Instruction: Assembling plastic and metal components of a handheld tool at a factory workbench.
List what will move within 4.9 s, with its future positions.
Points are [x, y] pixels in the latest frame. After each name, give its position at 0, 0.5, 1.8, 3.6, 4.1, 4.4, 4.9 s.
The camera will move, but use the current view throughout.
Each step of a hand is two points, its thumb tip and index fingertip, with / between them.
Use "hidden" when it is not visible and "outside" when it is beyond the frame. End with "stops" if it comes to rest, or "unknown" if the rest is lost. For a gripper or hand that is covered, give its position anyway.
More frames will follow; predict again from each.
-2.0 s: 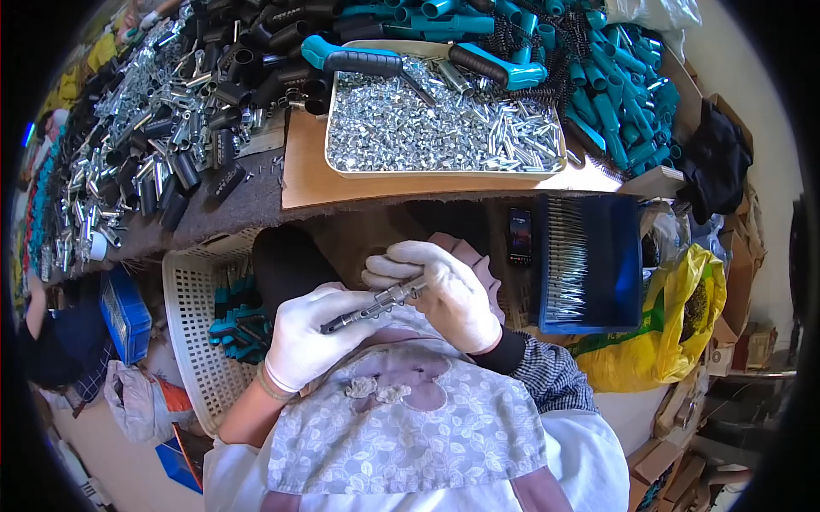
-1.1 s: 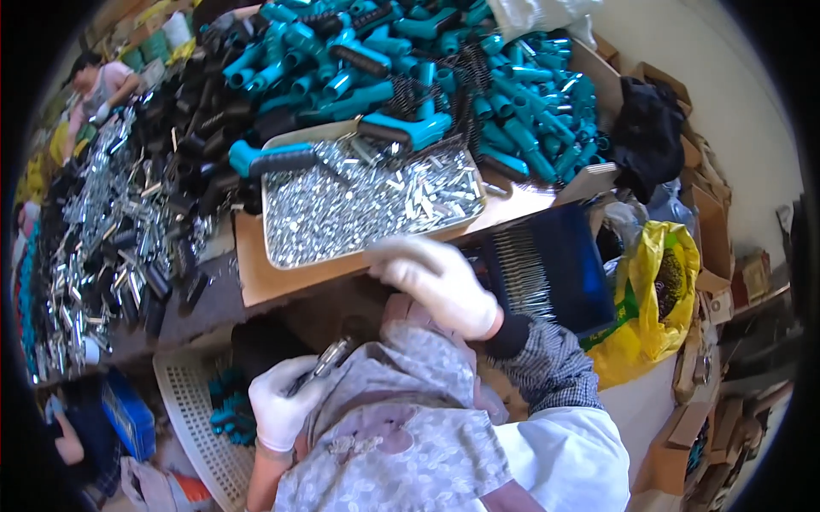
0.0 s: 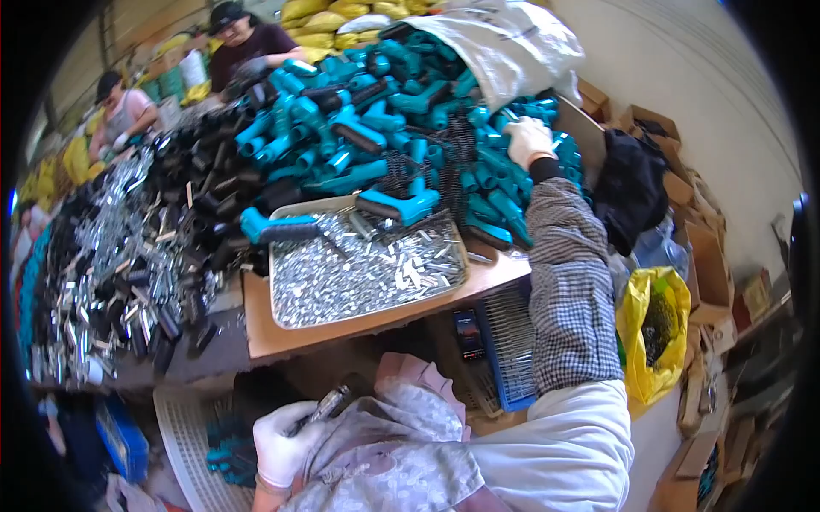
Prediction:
steel tube mechanism: [322, 408] [311, 400] [312, 449] hidden hidden hidden [269, 442]
teal plastic tube housing: hidden [374, 366] [338, 435] [319, 417] [317, 433] [295, 420] [296, 426]
left hand: [320, 425]/[313, 409] [312, 415]/[305, 394] [342, 459]/[336, 418] [338, 424]/[325, 399] [328, 441]/[314, 422] [298, 438]/[285, 407] [297, 446]/[285, 414]
right hand: [519, 138]/[511, 130] [391, 372]/[378, 348] [351, 428]/[339, 407] [338, 413]/[333, 403] [334, 436]/[329, 412] [311, 423]/[305, 397] [310, 437]/[312, 421]

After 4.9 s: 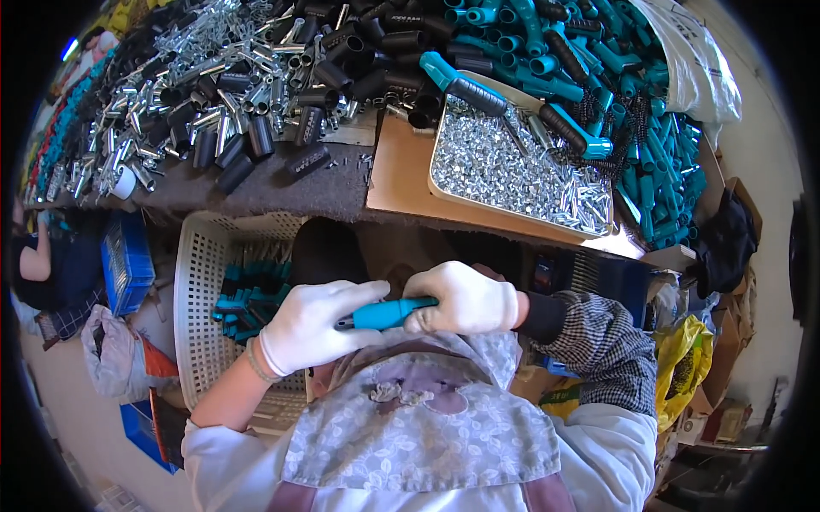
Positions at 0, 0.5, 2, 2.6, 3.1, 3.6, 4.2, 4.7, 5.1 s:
teal plastic tube housing: [389, 312] [402, 296] [335, 287] [334, 286] [336, 288] [340, 293] [340, 295] [338, 314] [349, 316]
left hand: [382, 337]/[387, 294] [380, 324]/[398, 284] [337, 303]/[322, 233] [336, 305]/[323, 239] [337, 306]/[325, 242] [344, 313]/[330, 249] [345, 316]/[330, 251] [361, 331]/[348, 277] [363, 336]/[348, 273]
right hand: [403, 331]/[405, 311] [396, 315]/[402, 289] [352, 275]/[346, 264] [362, 301]/[337, 268] [362, 300]/[340, 270] [362, 303]/[346, 275] [362, 303]/[344, 277] [365, 309]/[342, 293] [378, 318]/[353, 301]

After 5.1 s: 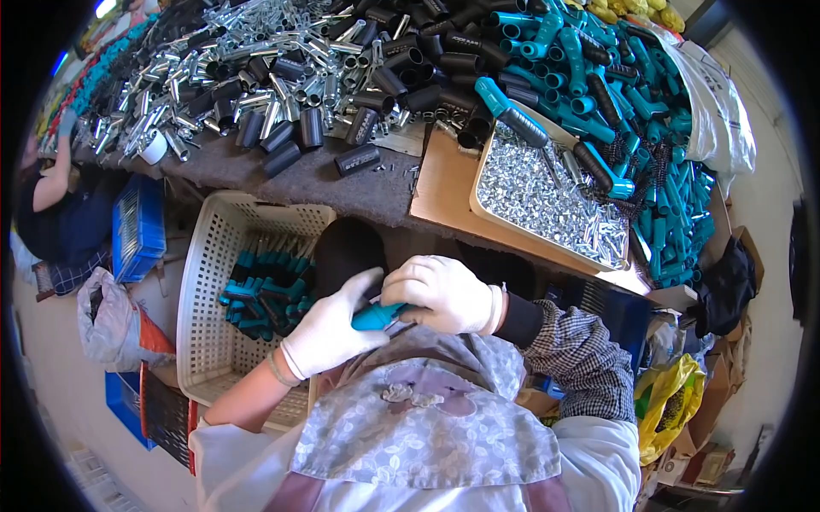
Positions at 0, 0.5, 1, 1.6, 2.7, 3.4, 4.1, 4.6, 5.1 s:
steel tube mechanism: hidden hidden hidden [344, 308] [354, 325] [324, 330] [403, 352] hidden hidden
teal plastic tube housing: [379, 316] [385, 285] [388, 287] [352, 244] [363, 258] [320, 253] [440, 293] [512, 303] [496, 299]
black grip sleeve: [357, 159] [357, 159] [357, 159] [357, 159] [357, 159] [425, 197] [509, 250] [525, 309] [507, 304]
left hand: [391, 336]/[383, 274] [368, 318]/[371, 287] [373, 315]/[371, 279] [343, 258]/[347, 240] [356, 278]/[361, 252] [303, 270]/[324, 251] [427, 296]/[434, 292] [524, 333]/[501, 294] [500, 329]/[491, 288]
right hand: [406, 321]/[387, 301] [409, 197]/[406, 193] [390, 164]/[394, 165] [386, 168]/[390, 164] [369, 259]/[375, 255] [337, 164]/[338, 156] [502, 248]/[493, 216] [606, 233]/[607, 223] [603, 212]/[612, 207]

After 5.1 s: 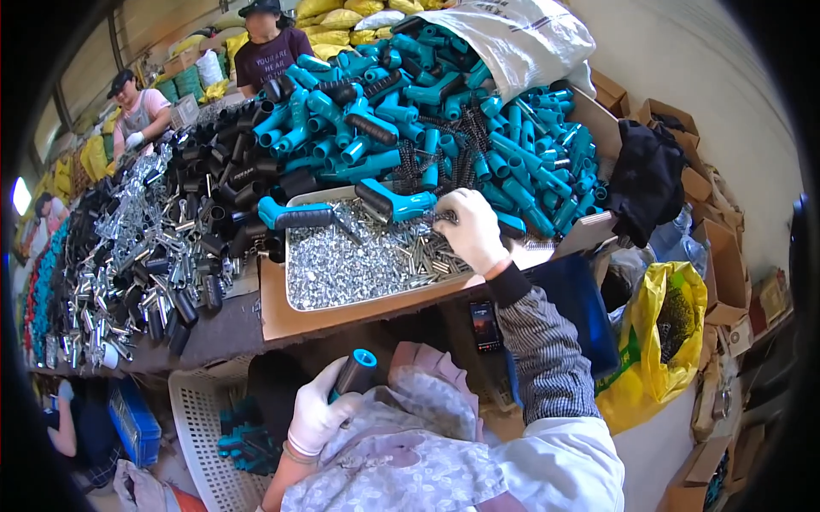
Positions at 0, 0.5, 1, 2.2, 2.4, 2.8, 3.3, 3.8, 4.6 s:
teal plastic tube housing: [355, 372] [344, 371] [301, 376] hidden hidden hidden hidden hidden hidden
black grip sleeve: [355, 375] [344, 374] [305, 375] [323, 433] [329, 432] [324, 414] [321, 396] [337, 425] [314, 412]
teal and black pistol handle: [295, 215] [295, 215] [277, 217] [373, 384] [382, 380] [384, 402] [384, 398] [374, 406] [322, 402]
black coil spring: [436, 219] [364, 353] [309, 336] hidden hidden hidden hidden hidden hidden
left hand: [364, 397]/[354, 364] [353, 396]/[340, 360] [322, 397]/[300, 362] [312, 452]/[328, 431] [320, 453]/[336, 436] [309, 432]/[314, 398] [303, 403]/[299, 389] [334, 430]/[321, 422] [326, 425]/[315, 415]
right hand: [439, 225]/[442, 215] [376, 350]/[375, 338] [294, 235]/[276, 211] [373, 427]/[340, 430] [380, 424]/[348, 421] [366, 414]/[344, 396] [363, 367]/[335, 366] [356, 387]/[343, 379] [345, 412]/[320, 398]

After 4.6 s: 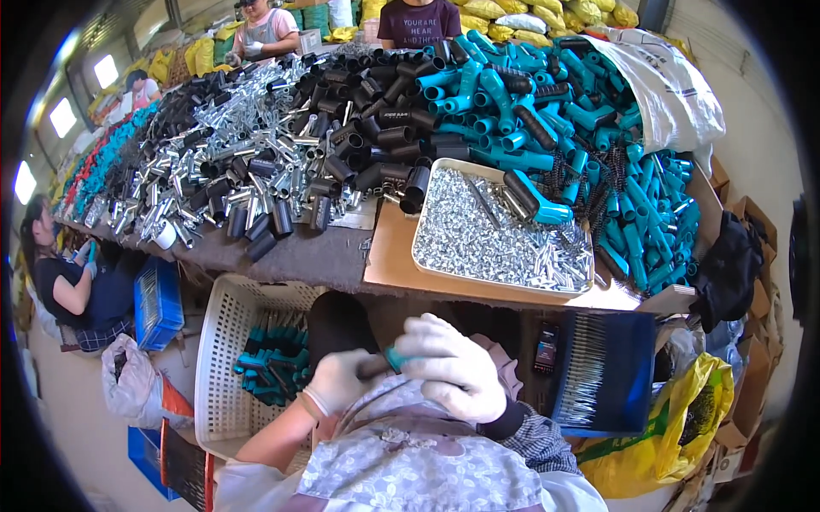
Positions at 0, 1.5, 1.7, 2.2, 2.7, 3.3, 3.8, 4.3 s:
steel tube mechanism: hidden [389, 330] [389, 329] [380, 333] [371, 335] [363, 337] [356, 330] hidden
teal plastic tube housing: hidden [416, 357] [417, 357] [408, 357] [398, 357] [391, 358] [382, 350] [344, 296]
black grip sleeve: [373, 366] [439, 382] [440, 384] [432, 383] [424, 383] [417, 381] [409, 375] [371, 327]
teal and black pistol handle: [398, 360] [463, 408] [463, 408] [456, 405] [449, 402] [443, 399] [440, 396] [406, 356]
left hand: [381, 383]/[374, 370] [417, 199]/[430, 168] [411, 189]/[415, 163] [411, 211]/[408, 193] [415, 216]/[419, 179] [408, 208]/[417, 184] [412, 204]/[408, 192] [414, 215]/[411, 191]
right hand: [442, 379]/[419, 357] [422, 373]/[414, 365] [420, 371]/[414, 365] [412, 372]/[405, 366] [405, 373]/[397, 366] [400, 369]/[393, 367] [389, 360]/[386, 363] [354, 303]/[350, 316]

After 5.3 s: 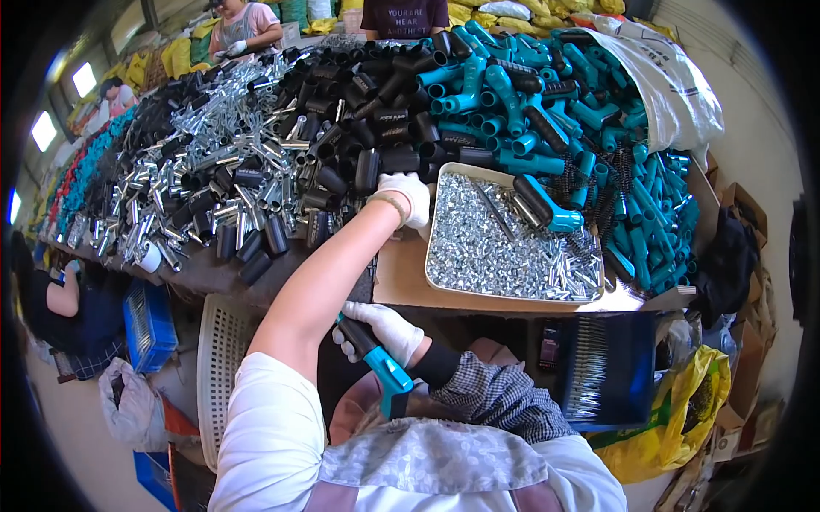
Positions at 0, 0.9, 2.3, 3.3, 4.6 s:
steel tube mechanism: hidden [317, 288] [427, 341] [422, 374] [436, 377]
teal plastic tube housing: [341, 319] [340, 310] [450, 359] [450, 380] [468, 380]
teal and black pistol handle: [391, 380] [405, 382] [505, 372] [523, 377] [536, 371]
steel nozzle: hidden hidden [396, 301] [391, 368] [412, 377]
left hand: [419, 227]/[413, 199] [377, 181]/[378, 168] [395, 301]/[400, 285] [400, 388]/[396, 363] [404, 390]/[413, 376]
right hand: [345, 303]/[331, 320] [352, 316]/[341, 328] [435, 371]/[436, 332] [436, 398]/[429, 361] [446, 393]/[443, 368]

